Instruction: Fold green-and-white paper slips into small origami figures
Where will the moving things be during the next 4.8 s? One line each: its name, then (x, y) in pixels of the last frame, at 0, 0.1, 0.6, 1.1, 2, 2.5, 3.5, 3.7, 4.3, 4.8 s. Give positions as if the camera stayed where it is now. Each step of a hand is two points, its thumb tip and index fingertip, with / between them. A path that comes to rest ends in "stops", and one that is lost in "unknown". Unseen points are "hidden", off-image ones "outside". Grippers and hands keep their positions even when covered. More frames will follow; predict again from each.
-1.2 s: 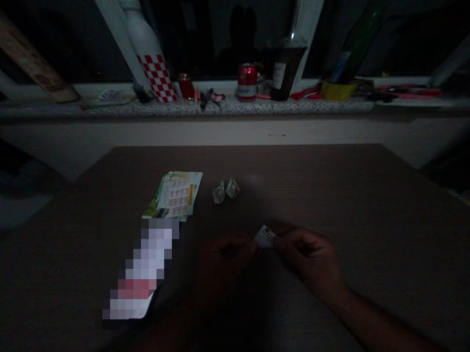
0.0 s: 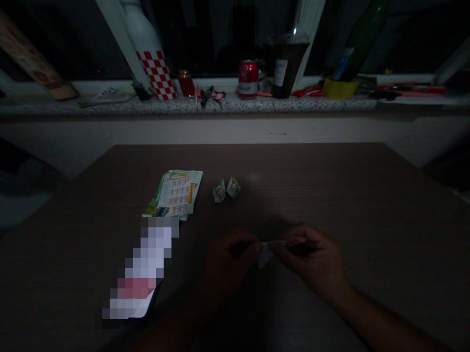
folded green-and-white paper slip: (266, 252) (268, 254) (269, 254) (272, 257) (270, 255) (269, 252) (266, 243) (264, 246) (268, 254) (272, 261)
left hand: (261, 245)/(262, 252) (263, 247)/(263, 254) (264, 246)/(265, 251) (265, 251)/(265, 258) (263, 248)/(261, 255) (261, 245)/(259, 252) (258, 239)/(255, 247) (259, 240)/(255, 247) (262, 247)/(257, 253) (262, 245)/(259, 265)
right hand: (273, 245)/(281, 245) (274, 242)/(283, 240) (278, 237)/(280, 257) (278, 236)/(280, 255) (277, 246)/(281, 271) (271, 261)/(281, 282) (268, 268)/(288, 282) (268, 262)/(277, 277) (269, 260)/(264, 249) (270, 257)/(266, 250)

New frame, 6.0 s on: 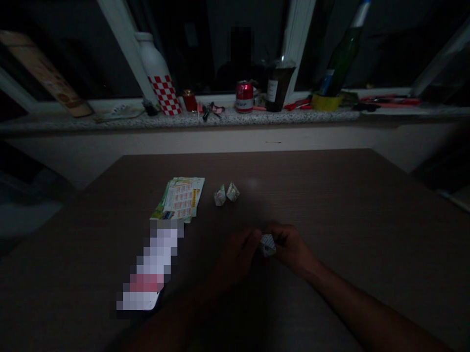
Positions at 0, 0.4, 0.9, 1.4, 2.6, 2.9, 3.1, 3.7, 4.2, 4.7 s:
folded green-and-white paper slip: (268, 245) (260, 239) (262, 228) (262, 234) (259, 244) (260, 256) (260, 257) (260, 263) (259, 267) (258, 263)
left hand: (261, 230)/(261, 252) (252, 227)/(253, 248) (255, 236)/(257, 254) (256, 241)/(260, 240) (255, 233)/(255, 243) (255, 244)/(251, 265) (256, 245)/(251, 267) (260, 242)/(267, 270) (262, 241)/(273, 276) (261, 239)/(262, 268)
right hand: (254, 247)/(264, 250) (262, 238)/(270, 235) (266, 237)/(265, 238) (269, 242)/(264, 239) (261, 248)/(271, 263) (262, 252)/(269, 268) (260, 252)/(268, 270) (260, 256)/(268, 281) (259, 256)/(269, 285) (257, 253)/(265, 278)

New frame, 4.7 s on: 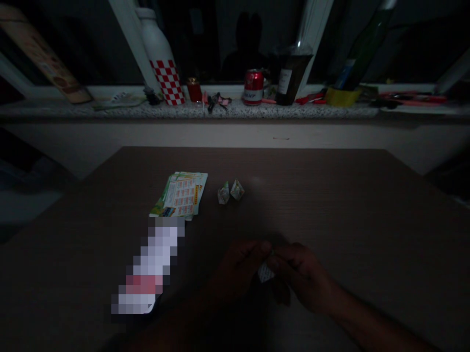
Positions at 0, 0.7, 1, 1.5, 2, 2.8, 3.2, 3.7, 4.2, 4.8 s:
folded green-and-white paper slip: (266, 269) (269, 256) (269, 251) (269, 255) (266, 251) (266, 250) (269, 258) (268, 257) (281, 242) (276, 251)
left hand: (270, 244)/(269, 275) (268, 243)/(275, 278) (274, 248)/(279, 281) (266, 243)/(267, 272) (262, 238)/(264, 267) (260, 239)/(255, 257) (263, 247)/(260, 255) (256, 242)/(255, 252) (270, 266)/(269, 269) (273, 255)/(270, 257)
right hand: (266, 258)/(273, 286) (269, 252)/(271, 276) (275, 245)/(270, 271) (272, 250)/(277, 283) (269, 252)/(274, 280) (270, 247)/(280, 264) (270, 247)/(271, 263) (274, 239)/(282, 259) (290, 221)/(284, 233) (275, 232)/(269, 232)

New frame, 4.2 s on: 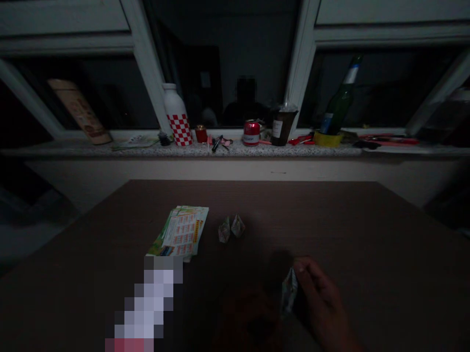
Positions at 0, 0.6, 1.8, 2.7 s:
folded green-and-white paper slip: (289, 291) (284, 304) (281, 312) (277, 301)
left hand: (278, 325)/(278, 330) (280, 309)/(278, 311) (277, 297)/(276, 318) (271, 309)/(270, 295)
right hand: (296, 266)/(291, 279) (281, 279)/(274, 279) (284, 286)/(292, 326) (282, 307)/(276, 308)

